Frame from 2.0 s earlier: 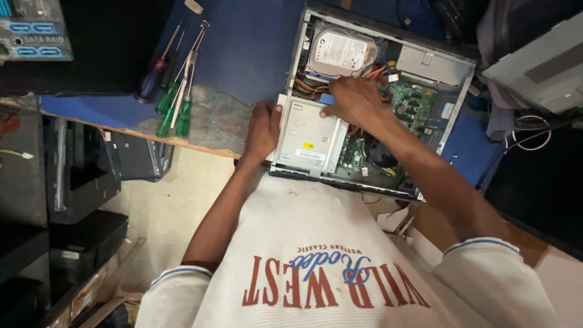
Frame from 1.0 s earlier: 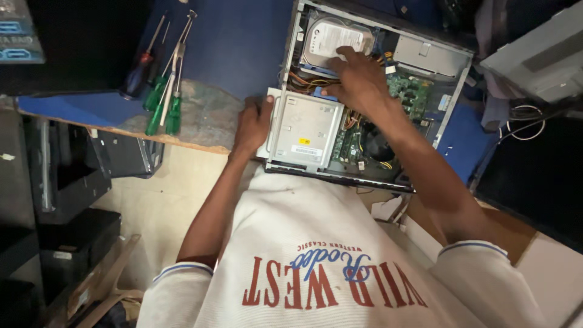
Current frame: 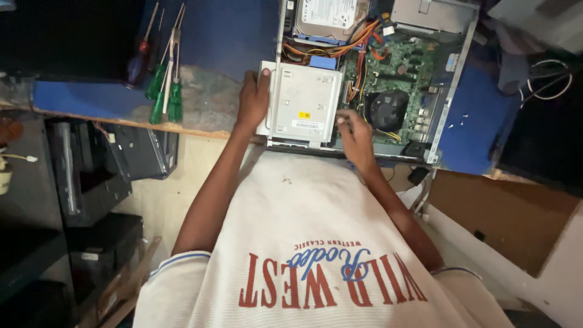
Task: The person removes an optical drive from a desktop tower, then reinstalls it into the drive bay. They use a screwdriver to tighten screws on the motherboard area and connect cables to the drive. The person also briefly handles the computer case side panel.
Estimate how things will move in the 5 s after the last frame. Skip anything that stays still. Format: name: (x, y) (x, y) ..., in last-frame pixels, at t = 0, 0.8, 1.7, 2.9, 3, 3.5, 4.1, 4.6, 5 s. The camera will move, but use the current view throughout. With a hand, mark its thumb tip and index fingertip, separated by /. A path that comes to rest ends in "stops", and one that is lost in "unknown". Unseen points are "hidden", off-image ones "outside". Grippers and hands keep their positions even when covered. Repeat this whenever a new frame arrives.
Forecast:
open desktop computer case: (366, 68) (366, 68) (366, 68) (366, 68) (366, 68) (365, 72) (351, 67) (327, 17) (336, 15)
left hand: (266, 69)/(262, 77) (263, 106)/(260, 106) (265, 108)/(259, 106) (271, 82)/(267, 93) (275, 82)/(266, 84) (295, 77)/(271, 59) (279, 71)/(268, 64) (250, 18)/(238, 14) (256, 22)/(243, 17)
right hand: (336, 116)/(335, 108) (319, 148)/(326, 134) (332, 145)/(330, 132) (351, 127)/(346, 125) (354, 133)/(355, 131) (345, 143)/(361, 133) (337, 130)/(356, 121) (309, 86)/(328, 78) (312, 95)/(328, 88)

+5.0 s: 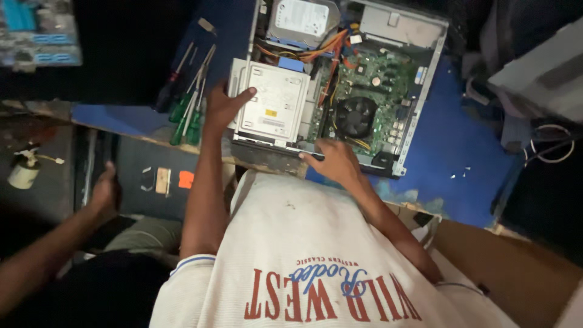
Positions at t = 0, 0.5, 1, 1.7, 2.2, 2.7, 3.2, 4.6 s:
white and blue toothbrush: (193, 100) (193, 100) (193, 100) (200, 91) (273, 127) (388, 136) (387, 100) hidden
left hand: (255, 89)/(246, 80) (195, 123)/(188, 117) (198, 133)/(192, 124) (198, 112)/(197, 115) (284, 148)/(284, 141) (325, 144)/(321, 128) (345, 148)/(336, 103) (337, 148)/(333, 106)
right hand: (299, 155)/(316, 149) (303, 162)/(319, 156) (309, 164)/(321, 156) (309, 161)/(322, 155) (308, 159)/(313, 139) (419, 152)/(413, 146) (403, 110)/(398, 98) (349, 135)/(352, 131)

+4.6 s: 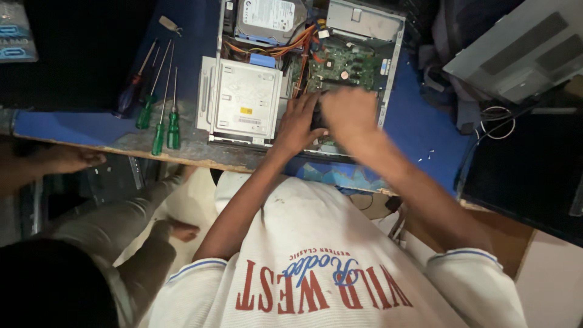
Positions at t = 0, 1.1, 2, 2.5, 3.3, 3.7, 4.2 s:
white and blue toothbrush: hidden (356, 114) (332, 106) (348, 104) (336, 116) (332, 122) (354, 118)
left hand: (323, 134)/(316, 91) (327, 136)/(326, 113) (317, 122)/(331, 106) (322, 120)/(332, 102) (315, 122)/(331, 103) (322, 119)/(332, 106) (321, 129)/(326, 113)
right hand: (336, 118)/(338, 114) (382, 133)/(370, 115) (337, 137)/(333, 120) (362, 121)/(359, 116) (345, 139)/(344, 122) (345, 147)/(340, 129) (367, 141)/(365, 127)

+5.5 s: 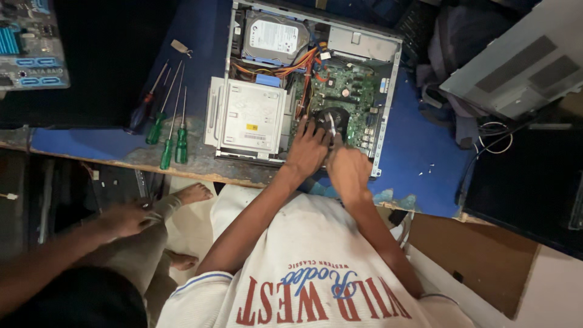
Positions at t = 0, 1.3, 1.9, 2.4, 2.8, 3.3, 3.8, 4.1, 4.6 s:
white and blue toothbrush: (333, 131) (342, 134) (334, 128) (332, 127) (340, 134) (356, 138) (346, 138) (336, 131) (335, 129)
right hand: (332, 153)/(337, 135) (347, 157)/(347, 138) (337, 148)/(336, 135) (334, 152)/(333, 138) (349, 153)/(345, 139) (365, 155)/(362, 140) (355, 155)/(353, 140) (341, 150)/(339, 134) (339, 146)/(336, 136)

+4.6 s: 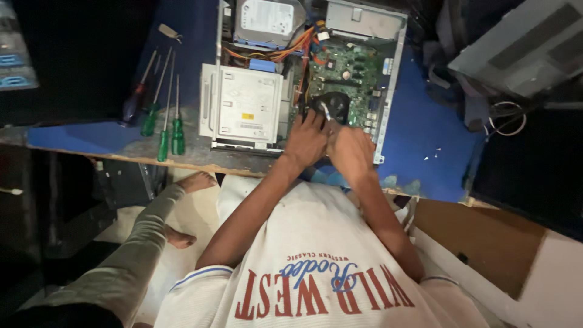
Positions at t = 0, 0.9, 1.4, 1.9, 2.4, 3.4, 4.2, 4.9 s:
white and blue toothbrush: (331, 120) (357, 138) (333, 124) (331, 122) (367, 143) (339, 129) (344, 134) (357, 138)
right hand: (334, 138)/(332, 128) (365, 153)/(363, 137) (339, 143)/(336, 127) (335, 143)/(332, 126) (375, 157)/(373, 141) (347, 143)/(344, 128) (355, 150)/(350, 136) (366, 149)/(365, 139)

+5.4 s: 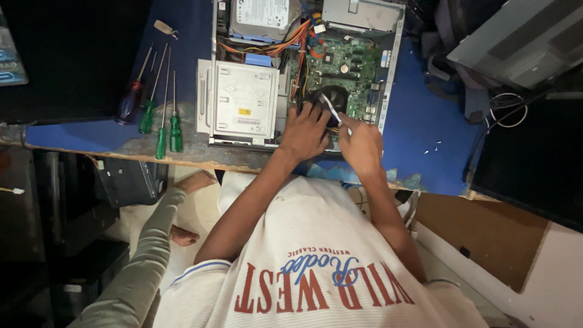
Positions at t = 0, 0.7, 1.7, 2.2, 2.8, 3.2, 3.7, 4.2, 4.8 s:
white and blue toothbrush: (335, 114) (332, 114) (362, 129) (334, 116) (320, 115) (325, 115) (365, 129) (332, 116) (326, 114)
right hand: (344, 126)/(341, 114) (338, 125)/(334, 112) (372, 141)/(370, 129) (342, 130)/(339, 116) (316, 145)/(325, 143) (321, 143)/(330, 143) (373, 147)/(372, 133) (330, 142)/(335, 120) (317, 141)/(326, 138)

